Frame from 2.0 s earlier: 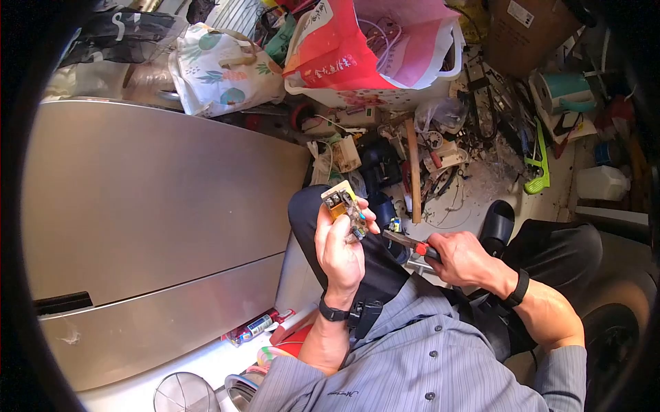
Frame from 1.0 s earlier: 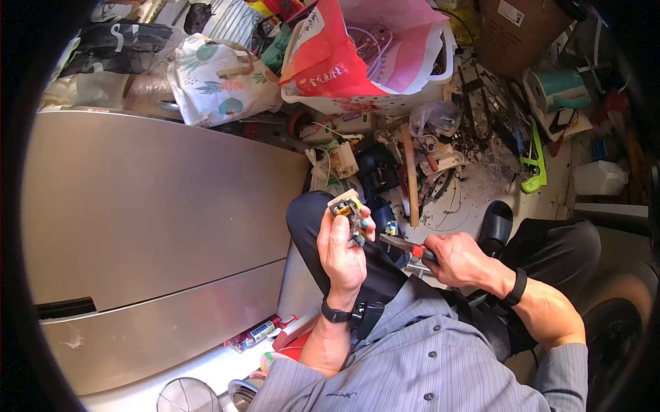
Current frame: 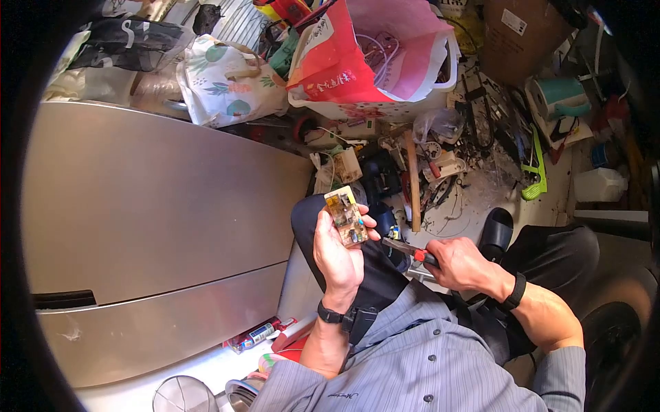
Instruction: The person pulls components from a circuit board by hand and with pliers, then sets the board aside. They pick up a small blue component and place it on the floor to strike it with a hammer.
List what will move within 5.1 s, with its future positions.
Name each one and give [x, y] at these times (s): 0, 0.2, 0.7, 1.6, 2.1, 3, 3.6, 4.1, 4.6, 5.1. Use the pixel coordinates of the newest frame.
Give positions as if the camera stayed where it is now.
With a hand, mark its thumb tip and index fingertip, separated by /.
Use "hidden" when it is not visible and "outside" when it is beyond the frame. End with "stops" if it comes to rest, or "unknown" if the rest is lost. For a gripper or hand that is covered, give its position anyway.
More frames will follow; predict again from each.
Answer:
small tan circuit board: [346, 215] [344, 214] [217, 105] hidden hidden hidden hidden hidden hidden hidden
red and black pliers: [415, 252] [417, 254] [423, 245] [423, 231] [433, 226] [438, 255] [443, 242] [447, 238] [450, 237] [439, 225]
small blue transformer component: [394, 232] [394, 233] [401, 224] [401, 209] [411, 199] [402, 223] [406, 217] [414, 224] [415, 222] [405, 213]
left hand: [318, 213]/[349, 201] [327, 211]/[348, 199] [217, 103]/[220, 94] [195, 71]/[199, 74] [383, 180]/[393, 174] [394, 224]/[403, 205] [409, 229]/[403, 209] [413, 234]/[416, 213] [419, 231]/[424, 216] [410, 220]/[410, 210]
right hand: [430, 267]/[436, 256] [430, 267]/[438, 258] [430, 261]/[440, 252] [428, 246]/[437, 237] [444, 239]/[452, 229] [444, 279]/[441, 262] [447, 264]/[446, 243] [452, 258]/[453, 238] [454, 253]/[459, 238] [456, 240]/[458, 229]

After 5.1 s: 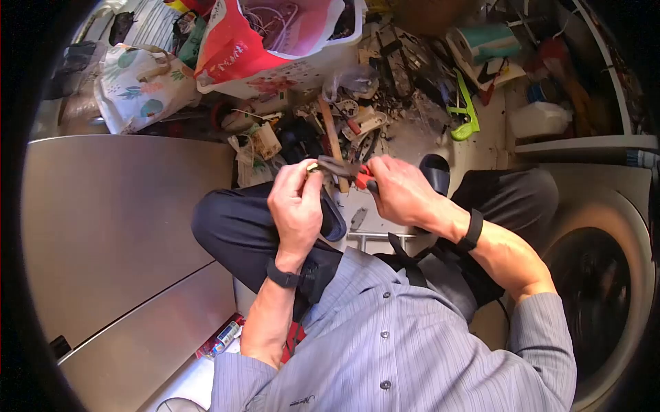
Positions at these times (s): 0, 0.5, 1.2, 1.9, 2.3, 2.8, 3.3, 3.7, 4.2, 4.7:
red and black pliers: [355, 174] [367, 173] [370, 176] [368, 177] [372, 178] [372, 186] [368, 186] [369, 183] stops
small blue transformer component: [312, 167] [319, 171] [317, 158] [321, 162] [330, 163] [332, 168] [327, 162] [329, 167] [326, 169] [328, 174]
left hand: [317, 172]/[316, 163] [310, 174]/[323, 158] [311, 166]/[309, 144] [324, 167]/[317, 148] [332, 169]/[328, 151] [323, 164]/[335, 167] [326, 170]/[331, 157] [324, 168]/[331, 164] [327, 173]/[332, 176] [317, 172]/[320, 161]
right hand: [377, 186]/[376, 174] [372, 197]/[371, 183] [376, 199]/[372, 174] [380, 194]/[377, 169] [390, 193]/[390, 178] [391, 200]/[391, 188] [374, 208]/[372, 197] [381, 201]/[380, 188] [388, 189]/[384, 175] [384, 196]/[383, 180]

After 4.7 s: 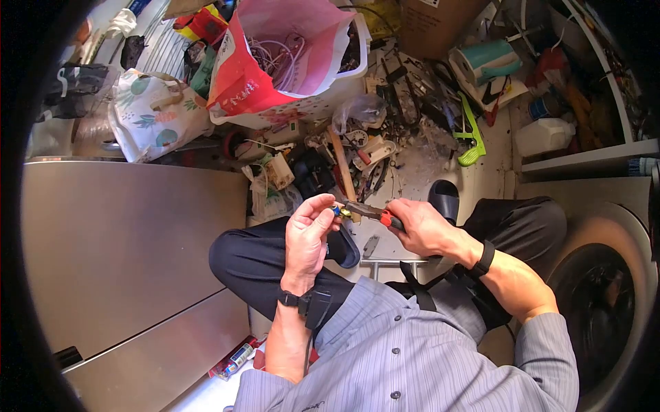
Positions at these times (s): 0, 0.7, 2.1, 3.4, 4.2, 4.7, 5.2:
red and black pliers: [381, 215] [384, 221] [380, 217] [374, 214] [384, 197] [392, 197] [410, 205]
small blue transformer component: [339, 210] [322, 206] [310, 189] [337, 192] [326, 192] [316, 188] [306, 186]
strip of yellow tape: hidden [337, 204] [309, 185] [349, 185] [355, 174] hidden hidden
left hand: [329, 209]/[332, 199] [317, 204]/[319, 198] [301, 193]/[306, 186] [329, 194]/[332, 186] [322, 198]/[325, 181] [312, 192]/[316, 180] [300, 190]/[305, 177]
right hand: [393, 229]/[392, 214] [392, 244]/[389, 232] [376, 233]/[373, 231] [380, 227]/[381, 215] [387, 214]/[388, 202] [396, 215]/[400, 207] [405, 216]/[411, 220]

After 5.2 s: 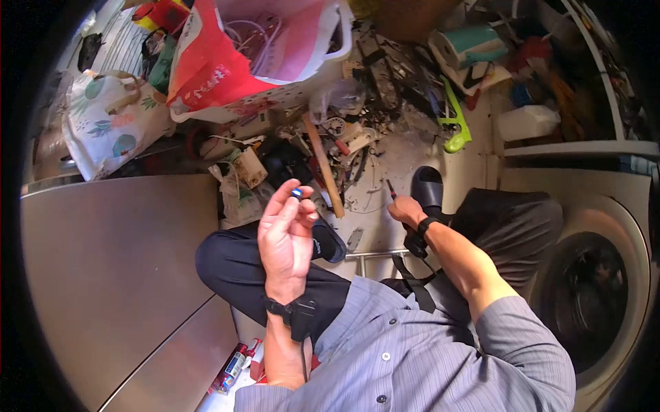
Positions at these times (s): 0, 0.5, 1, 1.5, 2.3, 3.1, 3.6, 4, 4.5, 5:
red and black pliers: [394, 195] [384, 224] stops
small blue transformer component: [297, 193] [322, 201] [362, 215] [412, 149] [398, 135] [390, 136] [391, 144] stops
left hand: [289, 198]/[294, 181] [309, 205]/[316, 188] [351, 225]/[348, 206] [409, 156]/[405, 139] [395, 150]/[396, 126] [394, 154]/[396, 121] [388, 157]/[385, 137] [389, 157]/[387, 136] [382, 156]/[389, 135] [378, 153]/[384, 137]
right hand: [392, 208]/[397, 210] [354, 186]/[354, 187] [385, 219]/[383, 208] [440, 146]/[429, 145] [408, 144]/[405, 133] [402, 140]/[396, 142] [403, 144]/[398, 139] [403, 142]/[393, 145] [401, 148]/[389, 142] [398, 149]/[385, 141]

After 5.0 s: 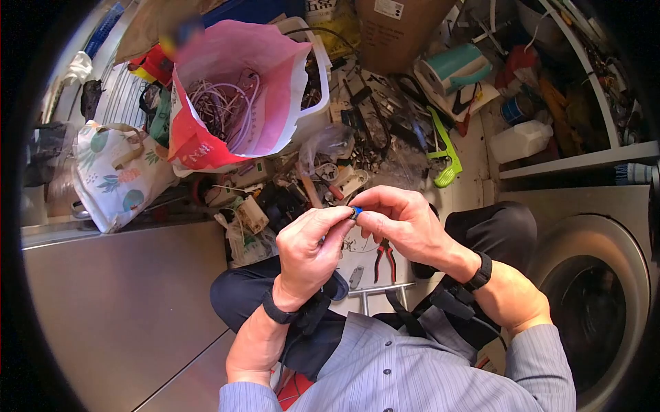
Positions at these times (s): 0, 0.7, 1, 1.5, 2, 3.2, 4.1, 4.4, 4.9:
small blue transformer component: [356, 212] [356, 213] [354, 216] [350, 215] [351, 215] [384, 329] [341, 350] [298, 371] [251, 265]
left hand: [345, 222]/[347, 209] [342, 223]/[344, 218] [339, 227]/[345, 221] [338, 226]/[336, 215] [330, 225]/[330, 216] [375, 338]/[378, 312] [330, 354]/[324, 335] [289, 370]/[303, 359] [242, 273]/[250, 273]
right hand: [361, 219]/[351, 210] [362, 216]/[350, 208] [362, 219]/[351, 207] [358, 217]/[344, 207] [357, 219]/[348, 207] [385, 342]/[382, 322] [352, 353]/[349, 339] [306, 387]/[302, 369] [330, 225]/[339, 227]

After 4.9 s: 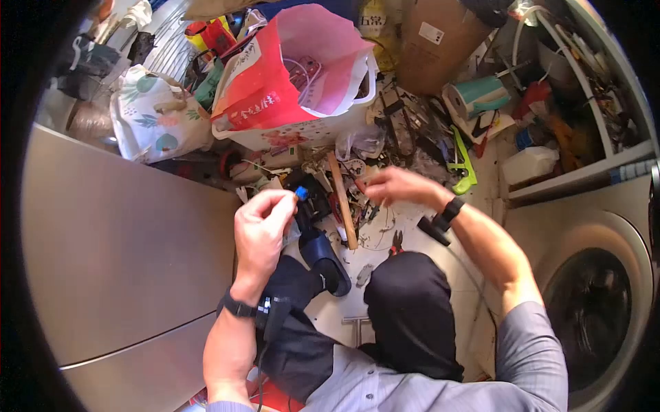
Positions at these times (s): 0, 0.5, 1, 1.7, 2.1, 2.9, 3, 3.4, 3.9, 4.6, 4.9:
small blue transformer component: [301, 193] [318, 218] [340, 219] [368, 231] [368, 228] [420, 220] stops
wooden-handled hammer: [341, 198] [340, 186] [429, 230] [470, 261] [467, 252] [453, 229] [451, 232] [444, 239] [439, 238] [443, 234] [444, 232]
left hand: [290, 199]/[296, 202] [305, 222]/[308, 224] [327, 224]/[330, 225] [356, 233]/[359, 234] [358, 228]/[359, 230] [416, 223]/[416, 226] stops
right hand: [366, 192]/[372, 198] [336, 204]/[343, 206] [440, 264]/[442, 265] [464, 275]/[469, 281] [463, 262]/[469, 271] [449, 250]/[454, 247] [447, 251]/[452, 249] [444, 255]/[448, 254] [441, 253]/[447, 253] [445, 251]/[449, 252] [444, 250]/[450, 249]

